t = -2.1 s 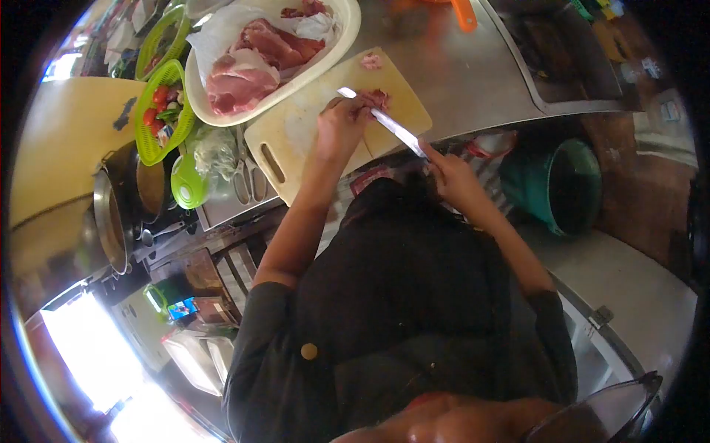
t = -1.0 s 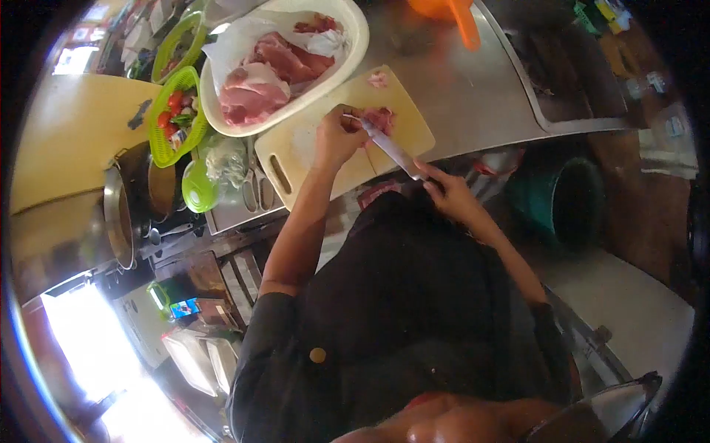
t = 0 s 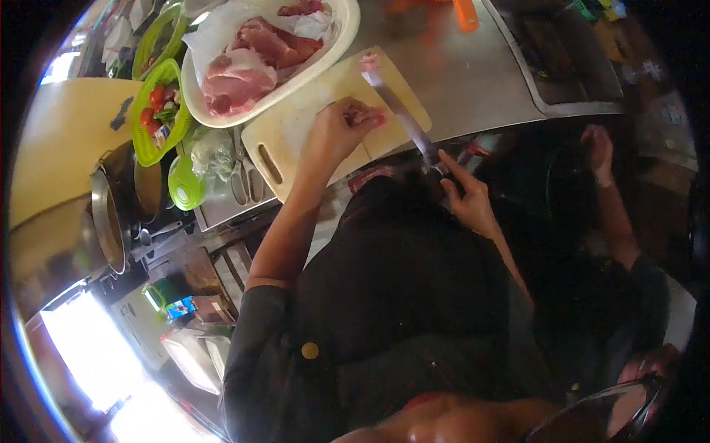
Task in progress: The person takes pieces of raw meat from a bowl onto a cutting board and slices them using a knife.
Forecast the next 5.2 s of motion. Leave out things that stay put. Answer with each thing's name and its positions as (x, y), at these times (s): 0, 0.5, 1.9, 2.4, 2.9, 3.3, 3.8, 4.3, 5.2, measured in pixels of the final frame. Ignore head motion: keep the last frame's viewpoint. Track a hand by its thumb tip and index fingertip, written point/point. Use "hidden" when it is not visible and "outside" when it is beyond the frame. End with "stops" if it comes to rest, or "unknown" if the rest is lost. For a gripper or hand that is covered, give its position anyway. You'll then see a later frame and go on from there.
long kitchen knife: (413, 127) (387, 146) (412, 158) (407, 155) (410, 143) (397, 141) (399, 156) (397, 159) (392, 163)
left hand: (369, 120)/(367, 113) (349, 138)/(353, 133) (328, 129)/(333, 125) (331, 96)/(331, 97) (347, 49)/(341, 49) (362, 130)/(368, 128) (361, 128)/(365, 122) (347, 128)/(354, 122) (348, 123)/(342, 111)
right hand: (445, 184)/(442, 152) (426, 193)/(416, 165) (455, 208)/(446, 183) (448, 210)/(443, 183) (447, 200)/(443, 173) (433, 187)/(426, 160) (431, 200)/(427, 176) (432, 200)/(423, 175) (425, 206)/(419, 181)

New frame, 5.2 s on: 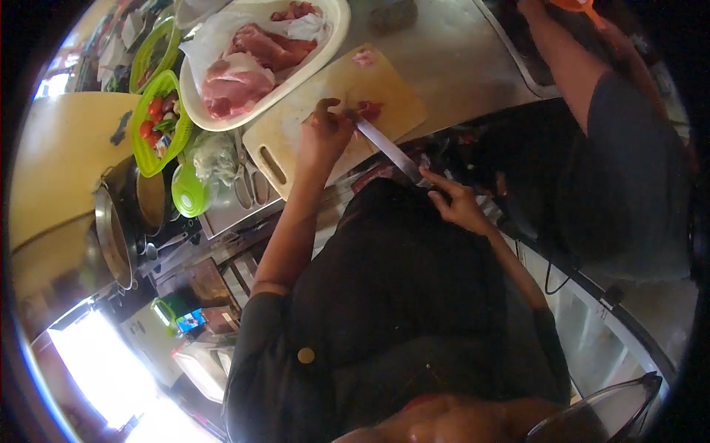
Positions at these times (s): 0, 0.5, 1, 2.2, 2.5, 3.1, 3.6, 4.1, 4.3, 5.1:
long kitchen knife: (394, 153) (388, 137) (366, 159) (383, 169) (369, 166) (418, 155) (414, 150) (425, 147) (421, 146) (426, 115)
small red piece of meat: (368, 111) (368, 111) (368, 111) (368, 111) (368, 111) (368, 111) (368, 111) (358, 113) (348, 108) hidden
thin scrap of meat: (345, 117) (321, 137) (314, 139) (311, 143) (314, 140) (292, 118) hidden hidden hidden hidden
left hand: (348, 117)/(340, 107) (324, 129)/(324, 124) (311, 144)/(315, 141) (305, 150)/(308, 145) (311, 143)/(307, 143) (297, 122)/(292, 116) (355, 84)/(350, 81) (366, 104)/(362, 113) (343, 94)/(352, 98) (235, 71)/(233, 47)
right hand: (431, 193)/(422, 169) (422, 173)/(413, 147) (413, 195)/(397, 170) (440, 210)/(424, 185) (414, 198)/(397, 171) (459, 208)/(454, 180) (444, 201)/(441, 175) (447, 195)/(448, 167) (444, 197)/(445, 170) (455, 165)/(453, 140)

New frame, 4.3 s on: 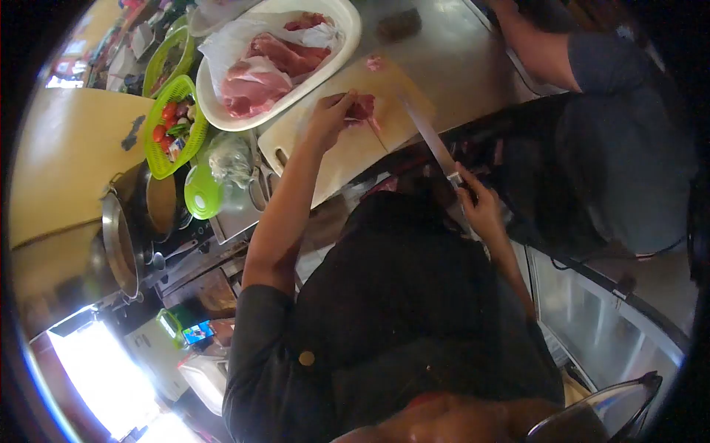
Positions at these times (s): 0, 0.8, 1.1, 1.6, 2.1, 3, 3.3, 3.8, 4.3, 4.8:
long kitchen knife: (434, 143) (436, 116) (418, 107) (388, 116) (374, 111) (423, 122) (411, 165) (401, 138) (377, 121) (403, 132)
large fatty chunk of raw meat: (254, 87) (257, 87) (257, 88) (261, 86) (268, 80) (352, 114) (346, 117) (345, 117) (351, 120) (346, 115)
left hand: (358, 95)/(366, 100) (256, 70)/(253, 49) (252, 81)/(243, 63) (255, 82)/(244, 79) (254, 77)/(248, 71) (352, 106)/(340, 98) (339, 126)/(343, 102) (342, 125)/(356, 91) (347, 130)/(359, 91) (337, 123)/(335, 98)
right hand: (458, 191)/(458, 165) (466, 161)/(462, 138) (454, 154)/(449, 131) (421, 172)/(421, 146) (412, 166)/(410, 141) (459, 193)/(459, 164) (467, 210)/(456, 184) (455, 182)/(440, 153) (414, 137)/(393, 115) (462, 168)/(448, 141)

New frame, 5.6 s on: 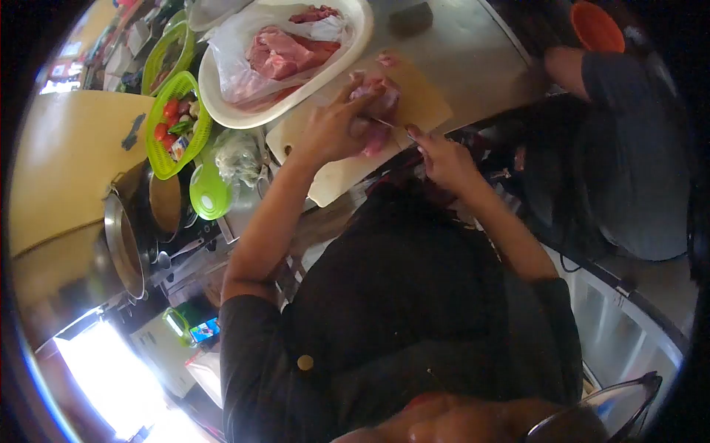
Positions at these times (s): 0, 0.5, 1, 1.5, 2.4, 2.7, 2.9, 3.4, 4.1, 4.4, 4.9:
long kitchen knife: (388, 125) (409, 142) (407, 136) (403, 132) (399, 134) (391, 151) (390, 151) (391, 139) (434, 121) (446, 115) (456, 109)
large fatty chunk of raw meat: (373, 111) (364, 111) (373, 100) (387, 91) (391, 90) (391, 90) (391, 90) (391, 90) (391, 90) (391, 90) (398, 85)
pink portion of raw meat: hidden hidden hidden hidden (349, 138) (348, 146) (351, 148) (348, 148) (342, 120) (264, 49) (242, 61)
left hand: (367, 132)/(380, 92) (351, 124)/(355, 105) (364, 123)/(378, 89) (371, 134)/(375, 93) (339, 149)/(329, 124) (337, 159)/(328, 132) (341, 160)/(331, 136) (334, 169)/(324, 145) (343, 138)/(322, 114) (265, 60)/(236, 42) (399, 97)/(376, 61)
right hand: (424, 151)/(409, 126) (458, 185)/(448, 156) (461, 179)/(447, 150) (451, 169)/(437, 145) (445, 174)/(437, 146) (444, 197)/(432, 167) (453, 196)/(430, 163) (438, 177)/(424, 148) (463, 180)/(465, 152) (472, 180)/(476, 155) (476, 172)/(482, 149)

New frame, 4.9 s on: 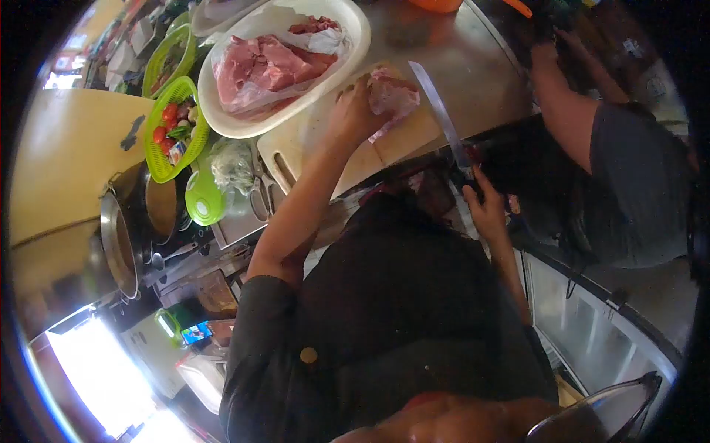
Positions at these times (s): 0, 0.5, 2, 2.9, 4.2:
long kitchen knife: (447, 125) (414, 127) (418, 146) (373, 164) (421, 160)
large fatty chunk of raw meat: (390, 101) (351, 122) (347, 139) (337, 145) (342, 146)
left hand: (391, 112)/(370, 76) (347, 133)/(343, 109) (357, 130)/(345, 112) (330, 173)/(323, 167) (323, 159)/(325, 149)
right hand: (464, 188)/(471, 165) (446, 193)/(450, 164) (439, 201)/(443, 186) (425, 215)/(412, 185) (442, 211)/(440, 183)

